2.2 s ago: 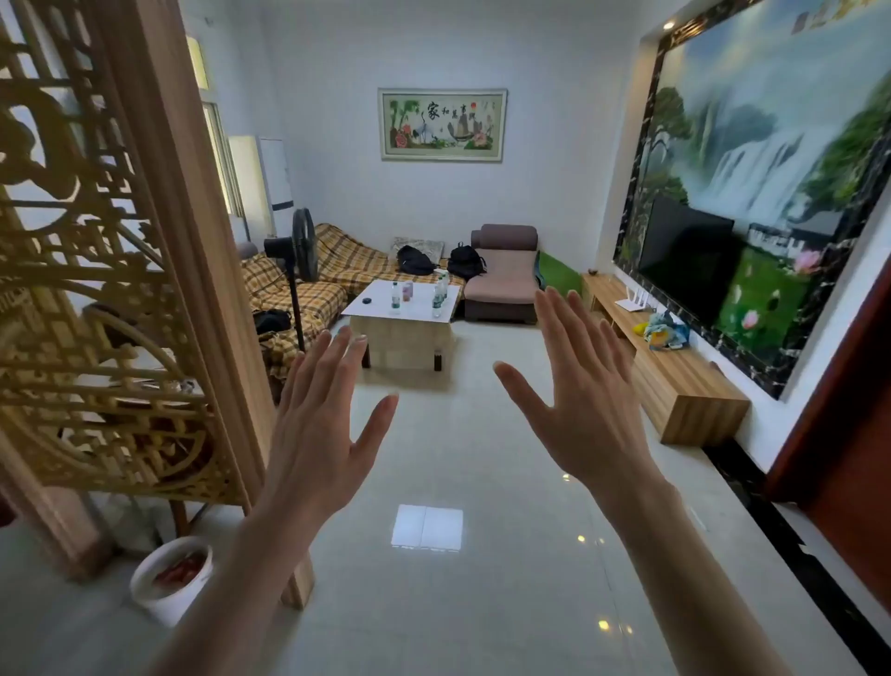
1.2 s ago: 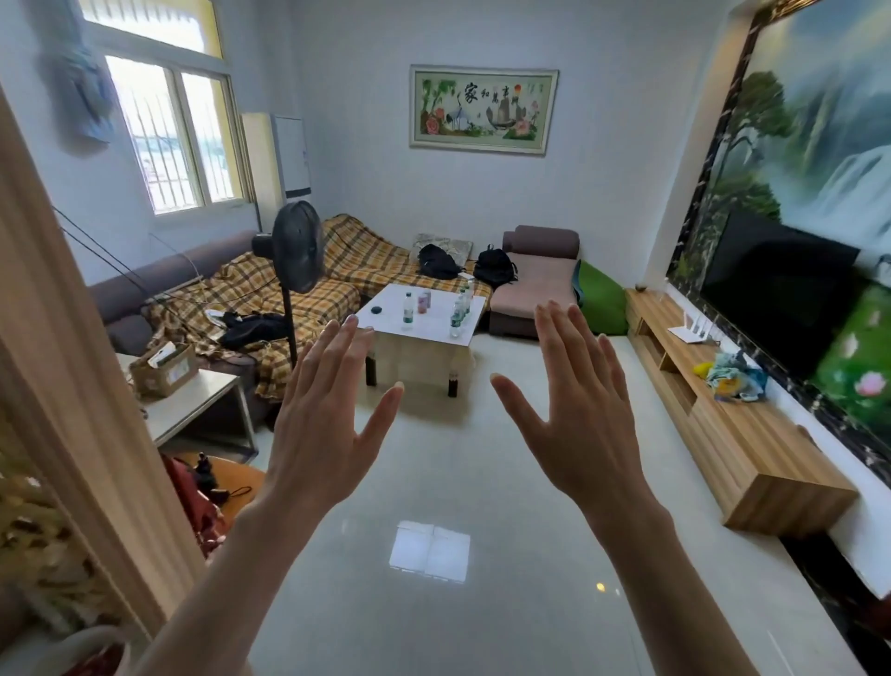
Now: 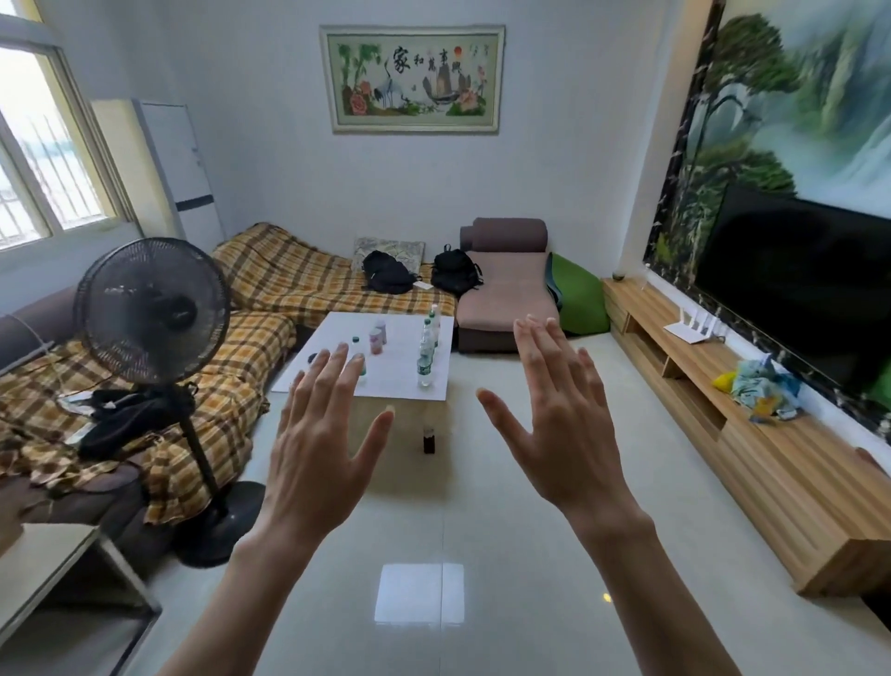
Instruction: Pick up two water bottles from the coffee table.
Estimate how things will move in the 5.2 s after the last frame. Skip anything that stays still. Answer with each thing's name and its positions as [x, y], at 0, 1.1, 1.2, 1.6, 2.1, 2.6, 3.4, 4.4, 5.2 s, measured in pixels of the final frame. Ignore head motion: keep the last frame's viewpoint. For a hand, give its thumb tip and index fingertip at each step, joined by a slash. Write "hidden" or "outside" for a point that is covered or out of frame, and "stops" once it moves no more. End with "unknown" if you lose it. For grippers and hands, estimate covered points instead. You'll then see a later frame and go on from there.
left hand: [387, 408]/[356, 356] [433, 251]/[420, 234] [436, 248]/[424, 232] [457, 240]/[447, 226] [485, 219]/[475, 208] [470, 218]/[458, 210] [427, 213]/[412, 208] [425, 251]/[412, 253] [435, 306]/[423, 305]
right hand: [486, 389]/[524, 322] [483, 239]/[501, 216] [485, 235]/[502, 214] [497, 226]/[513, 209] [517, 206]/[526, 193] [498, 205]/[504, 194] [442, 198]/[440, 188] [427, 237]/[415, 232] [435, 294]/[422, 293]

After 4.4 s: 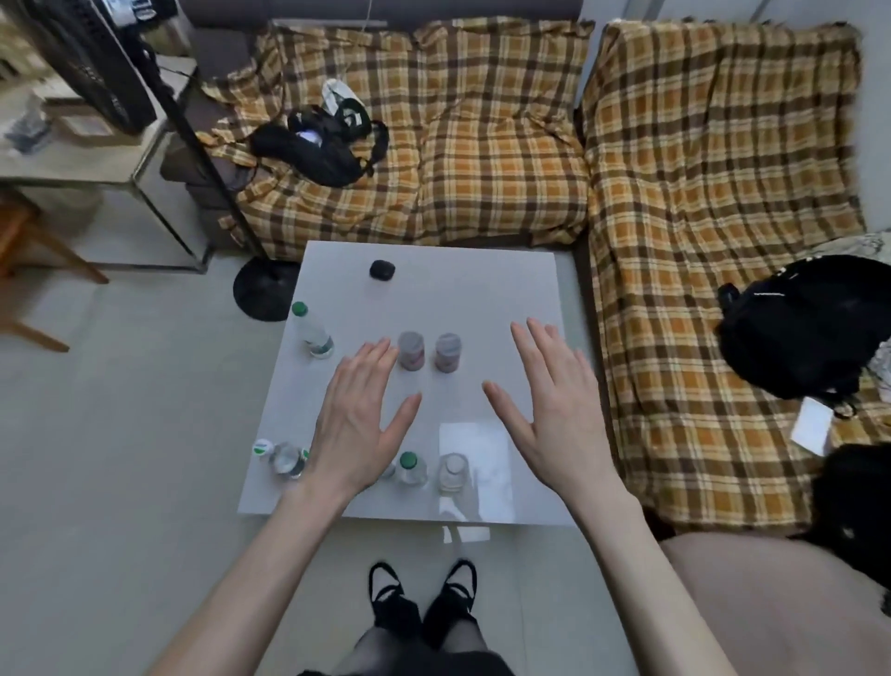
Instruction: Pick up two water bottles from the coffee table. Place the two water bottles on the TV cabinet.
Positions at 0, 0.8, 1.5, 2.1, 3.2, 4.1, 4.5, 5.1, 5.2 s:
green-capped water bottle with green label: [411, 468] [411, 468] [413, 465] [415, 451] outside hidden hidden hidden hidden
white-capped water bottle with red label: [452, 473] [452, 473] [449, 476] [472, 439] outside outside hidden hidden hidden
left hand: [412, 392]/[394, 347] [412, 472]/[416, 437] [410, 461]/[407, 453] [410, 452]/[406, 428] outside unknown
right hand: [495, 382]/[522, 327] [444, 468]/[449, 427] [455, 474]/[464, 467] [467, 437]/[480, 427] outside unknown

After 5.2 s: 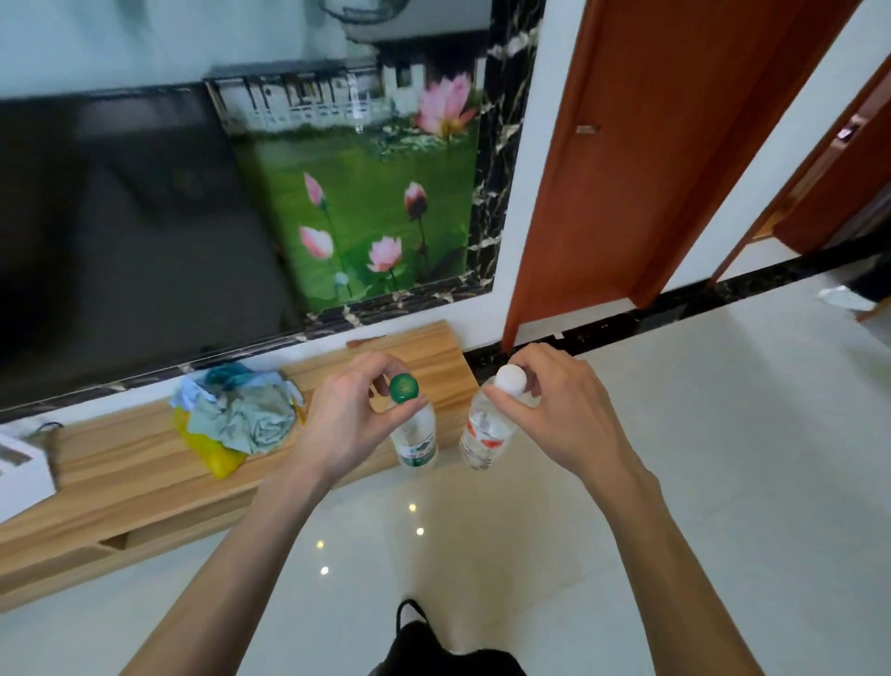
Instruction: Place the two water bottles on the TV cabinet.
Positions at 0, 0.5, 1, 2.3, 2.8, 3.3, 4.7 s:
green-capped water bottle with green label: [412, 426] [349, 323] [355, 259] [345, 322] [343, 330] [342, 334] [314, 232]
white-capped water bottle with red label: [490, 422] [407, 301] [393, 259] [369, 323] [362, 330] [357, 334] [327, 230]
left hand: [426, 402]/[405, 386] [360, 311]/[348, 295] [358, 259]/[350, 243] [349, 327]/[345, 318] [342, 336]/[340, 324] [339, 339]/[338, 327] [280, 255]/[244, 242]
right hand: [489, 393]/[513, 383] [404, 276]/[419, 270] [387, 249]/[398, 242] [368, 321]/[370, 314] [362, 327]/[360, 320] [358, 333]/[357, 323] [317, 217]/[306, 186]

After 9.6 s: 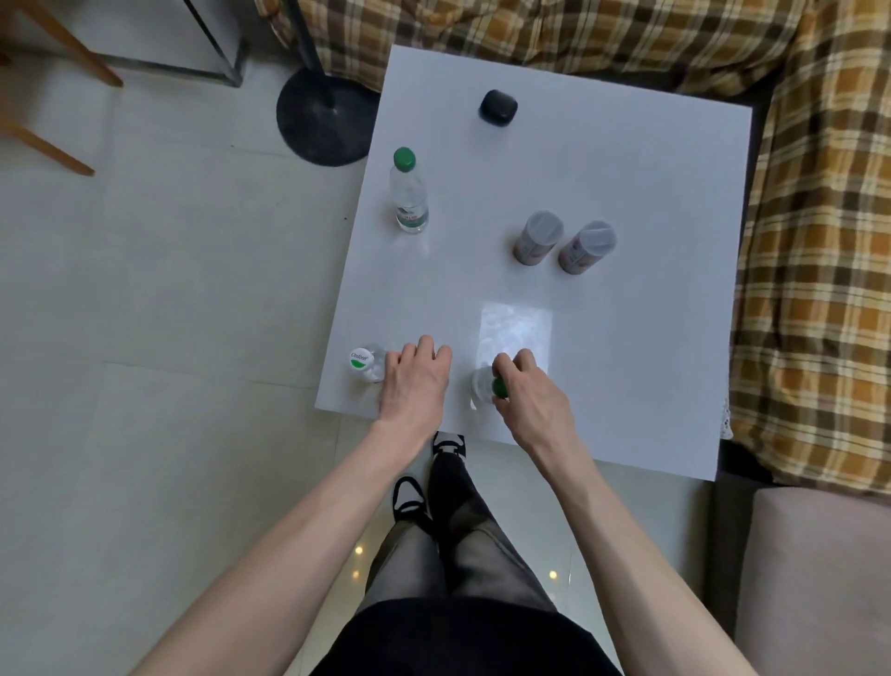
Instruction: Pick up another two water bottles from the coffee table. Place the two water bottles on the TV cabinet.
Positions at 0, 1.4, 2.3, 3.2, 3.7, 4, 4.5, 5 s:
water bottle with white-and-green cap and dark green label: [422, 374] outside outside hidden hidden hidden outside outside
green-capped water bottle with green label: [487, 386] outside outside hidden hidden hidden outside outside
left hand: [432, 381]/[440, 361] outside unknown

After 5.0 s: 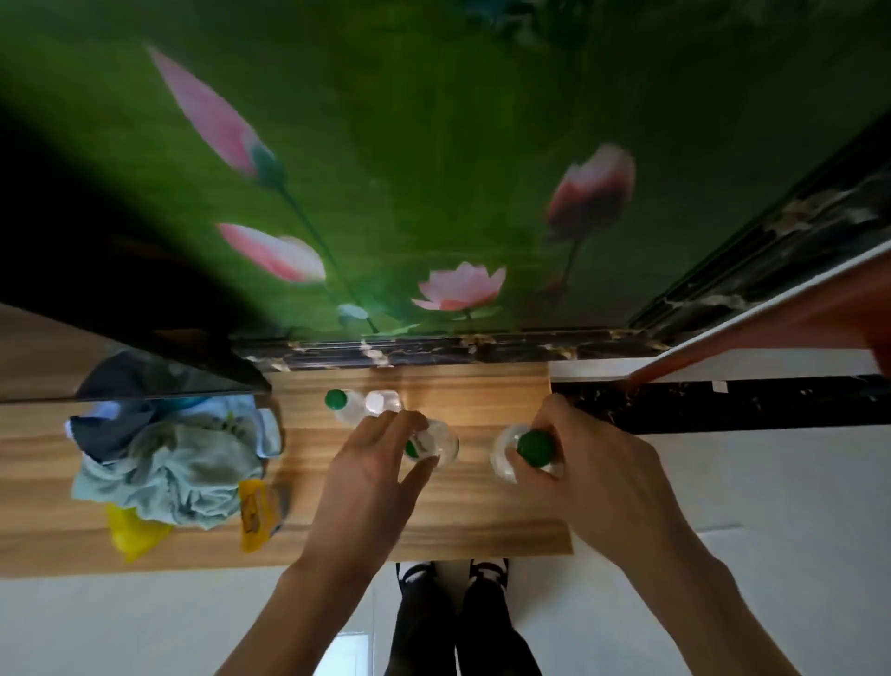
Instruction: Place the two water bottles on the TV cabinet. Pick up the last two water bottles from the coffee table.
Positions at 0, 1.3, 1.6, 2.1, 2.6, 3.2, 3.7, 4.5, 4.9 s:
water bottle with white-and-green cap and dark green label: [433, 445] [423, 403] [423, 402] [419, 403] [419, 403] hidden hidden hidden hidden
green-capped water bottle with green label: [521, 452] [450, 407] [450, 405] [455, 408] [455, 408] hidden hidden hidden hidden
left hand: [431, 470]/[424, 434] [418, 420]/[422, 396] [419, 417]/[421, 390] [414, 410]/[396, 366] [306, 492]/[196, 380] unknown
right hand: [506, 453]/[538, 439] [442, 403]/[452, 382] [444, 399]/[453, 382] [441, 397]/[466, 352] [421, 389]/[464, 233] unknown

